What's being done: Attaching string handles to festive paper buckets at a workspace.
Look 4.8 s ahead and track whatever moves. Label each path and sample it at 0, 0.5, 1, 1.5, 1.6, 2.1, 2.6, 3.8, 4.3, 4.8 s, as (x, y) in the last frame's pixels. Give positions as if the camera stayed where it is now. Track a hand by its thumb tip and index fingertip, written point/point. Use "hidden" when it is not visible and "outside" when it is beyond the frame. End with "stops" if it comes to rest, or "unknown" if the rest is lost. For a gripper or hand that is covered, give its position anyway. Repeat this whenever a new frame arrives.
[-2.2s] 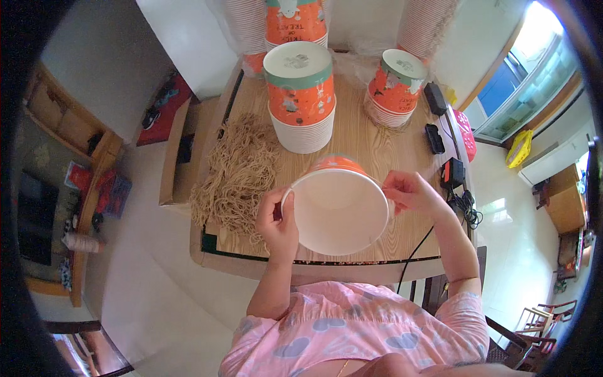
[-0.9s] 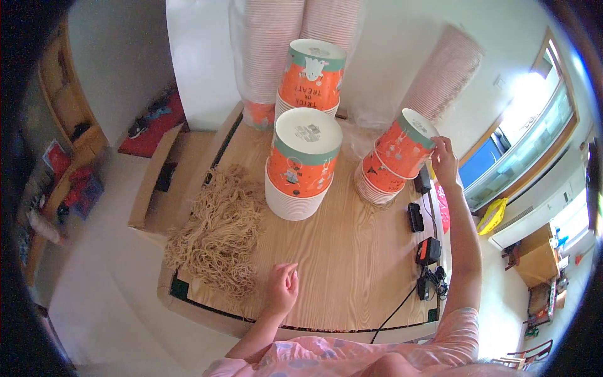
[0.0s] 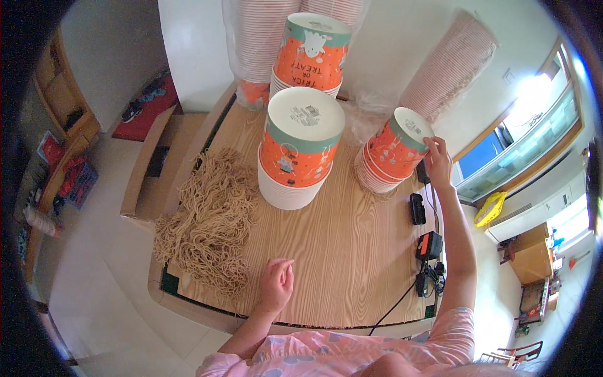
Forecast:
orange paper bucket with green band: (301, 139) (301, 139) (301, 139) (301, 139) (300, 140) (300, 131) (323, 244) (328, 297) stops
right hand: (430, 156)/(426, 140) (426, 160)/(424, 143) (422, 182)/(428, 141) (337, 166)/(335, 163) (335, 164)/(332, 163) (334, 155)/(329, 159) (381, 193)/(382, 191) (402, 301)/(399, 297) (384, 338)/(377, 339) (378, 335)/(373, 335)

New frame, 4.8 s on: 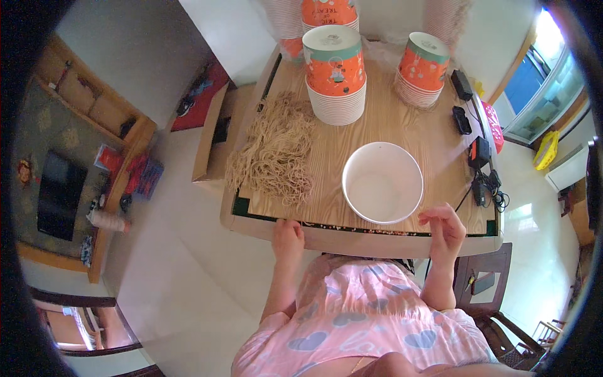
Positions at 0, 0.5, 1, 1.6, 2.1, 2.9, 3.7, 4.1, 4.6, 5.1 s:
piece of tan twine: hidden hidden (248, 145) (263, 131) (262, 145) (379, 197) (381, 174) (376, 197) (392, 196) (388, 198)
left hand: (300, 228)/(293, 227) (299, 223)/(292, 222) (206, 119)/(202, 123) (206, 109)/(214, 105) (259, 95)/(259, 89) (372, 198)/(373, 191) (373, 171)/(380, 171) (377, 183)/(384, 179) (385, 204)/(391, 198) (382, 201)/(388, 196)
right hand: (433, 216)/(427, 214) (437, 221)/(430, 220) (420, 213)/(413, 212) (418, 201)/(410, 198) (414, 208)/(407, 204) (386, 204)/(386, 197) (391, 184)/(396, 176) (408, 204)/(405, 199) (400, 201)/(403, 185) (398, 203)/(400, 197)

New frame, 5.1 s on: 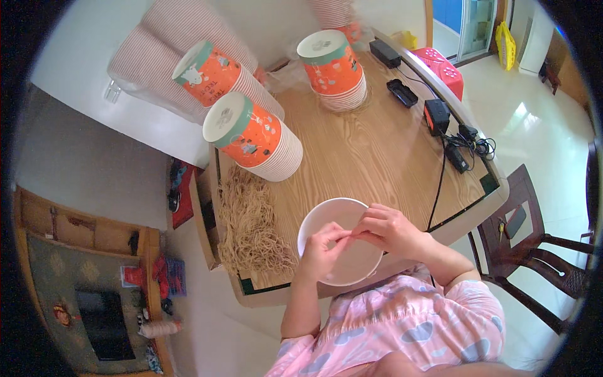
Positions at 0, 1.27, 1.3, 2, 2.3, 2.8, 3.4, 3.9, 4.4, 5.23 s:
orange paper bucket with green band: (340, 239) (340, 239) (340, 239) (340, 239) (340, 239) (340, 239) (340, 239) (340, 239) (340, 239) (352, 170)
piece of tan twine: (351, 237) (358, 213) (358, 214) (347, 224) (353, 220) (356, 222) (365, 223) (360, 217) (363, 220) (338, 217)
left hand: (349, 239)/(353, 231) (347, 220)/(346, 216) (348, 221)/(347, 217) (346, 228)/(346, 226) (348, 226)/(347, 222) (354, 224)/(352, 221) (353, 221)/(351, 219) (353, 219)/(351, 218) (353, 221)/(349, 209) (334, 229)/(325, 218)
right hand: (360, 239)/(359, 233) (370, 215)/(369, 204) (370, 215)/(369, 204) (356, 232)/(355, 219) (357, 223)/(362, 218) (379, 206)/(375, 202) (369, 217)/(365, 212) (362, 216)/(360, 212) (371, 208)/(370, 207) (360, 230)/(359, 228)

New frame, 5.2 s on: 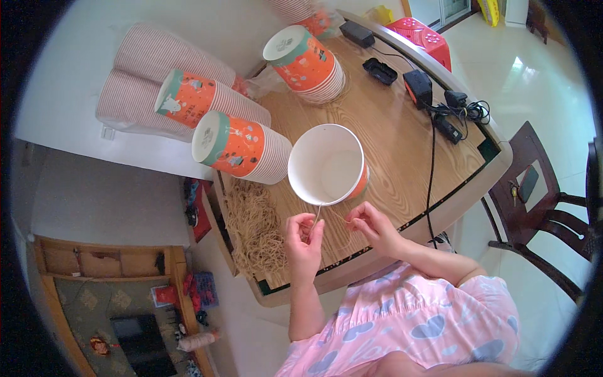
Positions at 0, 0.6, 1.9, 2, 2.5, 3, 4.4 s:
orange paper bucket with green band: (328, 165) (325, 179) (333, 176) (334, 176) (331, 179) stops
piece of tan twine: (330, 211) (347, 217) (344, 218) (345, 218) (343, 221) stops
left hand: (326, 223)/(316, 214) (341, 223)/(348, 221) (344, 221)/(343, 221) (345, 221)/(344, 220) (345, 225)/(340, 226) (343, 231)/(342, 229) (329, 227)/(331, 224)

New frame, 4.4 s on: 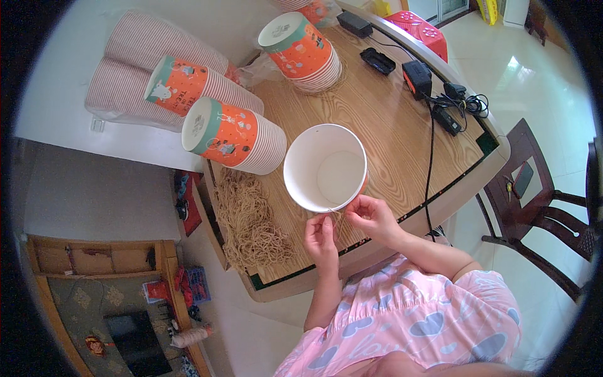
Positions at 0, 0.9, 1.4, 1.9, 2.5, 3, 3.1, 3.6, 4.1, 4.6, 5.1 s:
left hand: (325, 219)/(326, 216) (335, 214)/(331, 212) (337, 213)/(334, 210) stops

